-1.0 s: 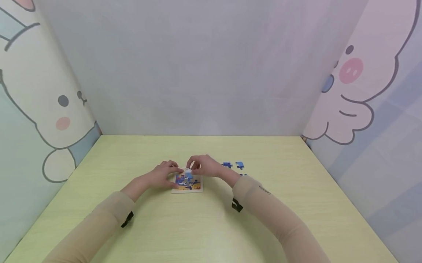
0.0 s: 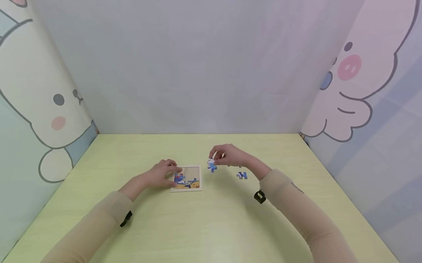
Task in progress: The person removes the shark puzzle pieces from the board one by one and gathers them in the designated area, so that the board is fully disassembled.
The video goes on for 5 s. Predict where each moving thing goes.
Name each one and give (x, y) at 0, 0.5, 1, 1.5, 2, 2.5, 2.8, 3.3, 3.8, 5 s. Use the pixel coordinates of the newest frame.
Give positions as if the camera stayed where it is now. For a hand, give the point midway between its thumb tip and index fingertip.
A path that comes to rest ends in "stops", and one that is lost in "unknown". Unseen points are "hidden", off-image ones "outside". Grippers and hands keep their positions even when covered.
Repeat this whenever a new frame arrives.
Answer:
light blue and white puzzle piece: (212, 165) (225, 168) (229, 173) stops
right hand: (211, 163) (226, 166) (230, 171) (229, 172) (226, 166) (220, 160) (212, 158) (196, 162) (184, 172) (180, 179)

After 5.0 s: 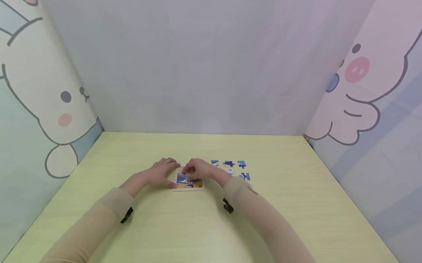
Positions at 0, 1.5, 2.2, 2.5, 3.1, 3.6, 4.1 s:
purple, blue and red puzzle piece: (181, 177) (189, 171) (205, 169) (211, 170) (216, 175) stops
right hand: (183, 178) (191, 171) (207, 170) (214, 171) (219, 175) (219, 174) (214, 173)

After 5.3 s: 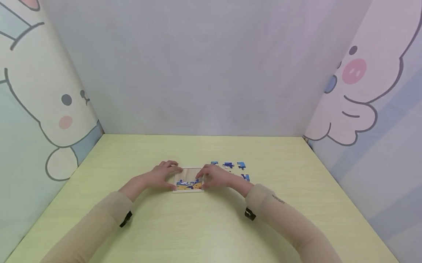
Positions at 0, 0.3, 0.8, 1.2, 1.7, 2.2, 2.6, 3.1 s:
orange and blue corner puzzle piece: (198, 186) (198, 186) (199, 185) (198, 185) (198, 185) (202, 180) (215, 179) (235, 182)
right hand: (198, 186) (198, 186) (198, 187) (198, 186) (197, 183) (202, 178) (215, 177) (236, 180)

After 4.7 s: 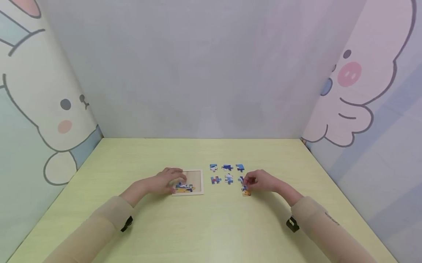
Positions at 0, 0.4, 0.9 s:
right hand: (247, 189) (244, 183) (228, 177)

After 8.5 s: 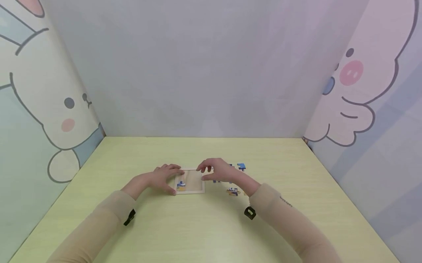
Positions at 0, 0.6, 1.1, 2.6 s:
right hand: (199, 177) (187, 184) (185, 186) (183, 182)

